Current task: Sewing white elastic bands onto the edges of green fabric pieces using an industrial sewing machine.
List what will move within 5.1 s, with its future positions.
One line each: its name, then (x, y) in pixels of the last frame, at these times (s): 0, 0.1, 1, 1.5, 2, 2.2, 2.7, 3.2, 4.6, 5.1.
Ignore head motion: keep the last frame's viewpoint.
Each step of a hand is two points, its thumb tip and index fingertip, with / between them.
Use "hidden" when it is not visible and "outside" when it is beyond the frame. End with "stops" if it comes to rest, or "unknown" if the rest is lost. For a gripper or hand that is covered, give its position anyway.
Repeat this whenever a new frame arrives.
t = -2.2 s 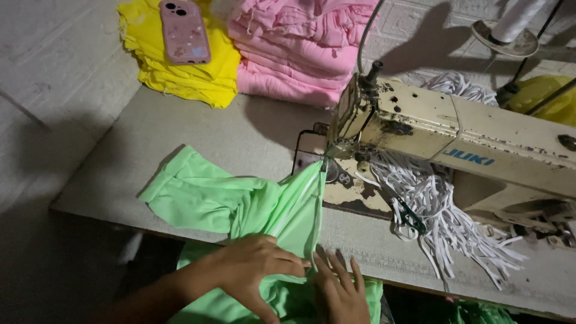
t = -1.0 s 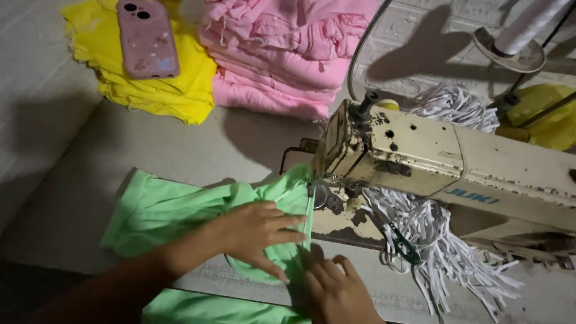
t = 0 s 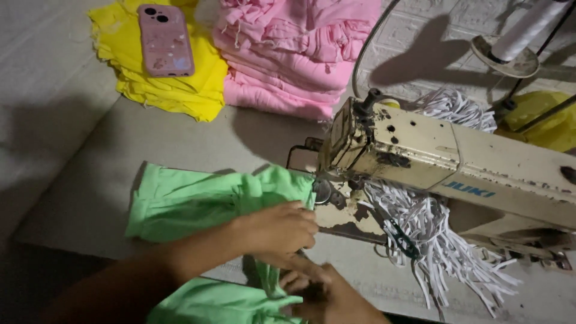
green fabric piece: (229, 202) (233, 202) (241, 229) (237, 223) (236, 217) (233, 206) (229, 189) (230, 190) (248, 222) (248, 223)
white elastic band: hidden hidden (312, 239) (307, 228) hidden hidden hidden hidden hidden hidden
left hand: (319, 278)/(291, 251) (317, 278)/(291, 253) outside/(308, 294) outside/(280, 291) (276, 304)/(310, 257) (284, 283)/(312, 240) (306, 234)/(315, 196) (332, 241)/(280, 213) (272, 317)/(290, 267) (287, 322)/(338, 267)
right hand: (284, 306)/(278, 288) outside/(288, 291) (318, 312)/(317, 308) (300, 323)/(302, 298) (309, 302)/(309, 298) (310, 288)/(310, 279) (301, 235)/(304, 221) (317, 216)/(307, 217) outside (231, 320)/outside

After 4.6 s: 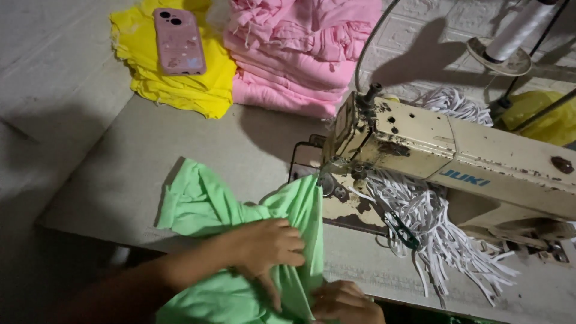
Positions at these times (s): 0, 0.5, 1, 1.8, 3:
green fabric piece: (252, 218) (251, 218) (252, 214) (253, 167) (257, 187)
left hand: (275, 305)/(291, 261) (290, 308)/(337, 259) (264, 307)/(313, 267) (294, 235)/(317, 204) (291, 282)/(320, 237)
right hand: outside/(316, 317) (235, 312)/(242, 317) (246, 314)/(244, 318) (312, 255)/(307, 247) (317, 274)/(315, 255)

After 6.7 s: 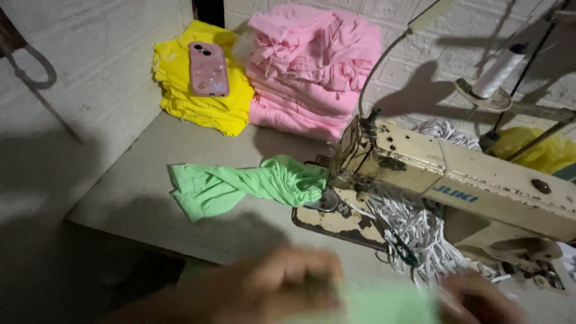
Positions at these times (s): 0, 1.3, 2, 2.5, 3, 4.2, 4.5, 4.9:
green fabric piece: (383, 306) (308, 246) (312, 255) (306, 251) stops
white elastic band: hidden hidden hidden (444, 273) (389, 257) (337, 241) (339, 236) (333, 233)
left hand: (338, 272)/(322, 286) (324, 204)/(324, 193) (315, 221)/(317, 222) (384, 271)/(392, 236) (321, 257)/(320, 268) (334, 230)/(332, 239) (341, 231)/(338, 241) (334, 228)/(330, 240)
right hand: (418, 285)/(412, 277) (352, 205)/(357, 202) (365, 213)/(364, 212) (441, 250)/(442, 250) (467, 262)/(470, 272) (344, 243)/(341, 242) (339, 240)/(340, 239) (343, 245)/(342, 231)

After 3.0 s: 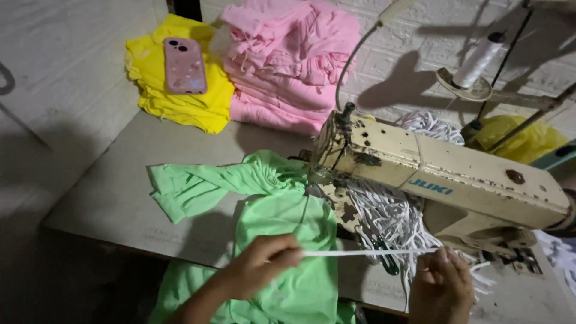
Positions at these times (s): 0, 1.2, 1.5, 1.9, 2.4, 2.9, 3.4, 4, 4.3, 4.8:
white elastic band: (364, 253) (311, 240) (312, 236) (306, 233) (301, 232) (303, 206) (294, 219) (293, 227) (293, 225) (290, 223)
left hand: (297, 257)/(296, 267) (307, 230)/(307, 238) (312, 231)/(311, 240) (307, 228)/(304, 239) (310, 236)/(316, 225) (302, 201)/(304, 201) (302, 208)/(303, 211) (298, 208)/(306, 200) (300, 204)/(301, 204) (287, 209)/(297, 210)
right hand: (440, 255)/(443, 264) (318, 242)/(316, 241) (313, 239)/(314, 238) (316, 244)/(313, 231) (317, 235)/(315, 231) (308, 204)/(307, 202) (308, 213)/(308, 211) (318, 207)/(308, 210) (314, 215)/(309, 207) (309, 228)/(307, 215)

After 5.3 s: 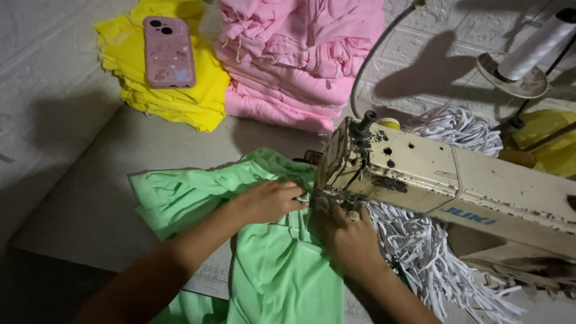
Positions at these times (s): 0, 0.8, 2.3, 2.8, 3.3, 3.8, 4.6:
green fabric piece: (223, 182) (223, 182) (223, 182) (223, 182) (223, 182) (233, 163) (235, 164)
green fabric piece: (286, 270) (286, 272) (287, 264) (280, 264) (255, 242) stops
white elastic band: (300, 225) (313, 212) (324, 217) (318, 228) (299, 216) (290, 216) (290, 216)
dark green thread snips: (401, 281) (401, 281) (401, 281) (401, 281) (401, 281) (392, 265) (319, 210)
left hand: (288, 200)/(305, 204) (306, 225)/(310, 219) (338, 254)/(317, 207) (325, 259)/(325, 204) (265, 227)/(303, 215) (303, 184)/(304, 173) (329, 178)/(322, 175)
right hand: (327, 243)/(324, 232) (335, 230)/(333, 231) (454, 292)/(499, 269) (457, 286)/(500, 268) (416, 298)/(432, 263) (404, 278)/(400, 257) (326, 242)/(323, 223)

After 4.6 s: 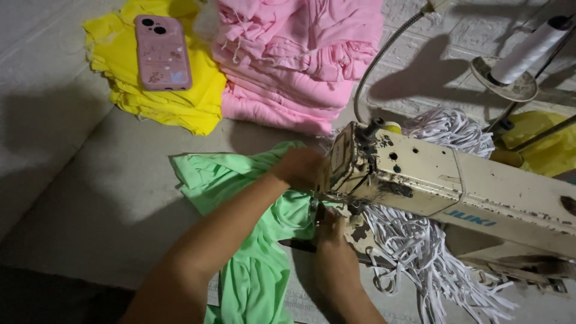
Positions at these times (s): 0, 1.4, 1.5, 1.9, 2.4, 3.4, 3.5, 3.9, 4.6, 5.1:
green fabric piece: (234, 169) (207, 204) stops
green fabric piece: (261, 252) (245, 274) (246, 276) (238, 284) (218, 251) (220, 253) (218, 254) (227, 253) (227, 254) (222, 258)
white elastic band: (290, 219) (290, 219) (290, 219) (290, 219) (290, 219) hidden hidden hidden (302, 261) (294, 248)
dark green thread snips: (320, 214) (373, 244) stops
left hand: (329, 181)/(321, 178) outside outside (152, 323)/outside (245, 252)/(251, 263) (286, 272)/(280, 267) (293, 294)/(286, 286) (312, 291)/(288, 287) outside outside
right hand: (328, 245)/(324, 226) (251, 248)/(254, 245) (252, 259)/(253, 255) (326, 306)/(328, 305) outside/(277, 319) outside outside outside outside/(310, 294) outside

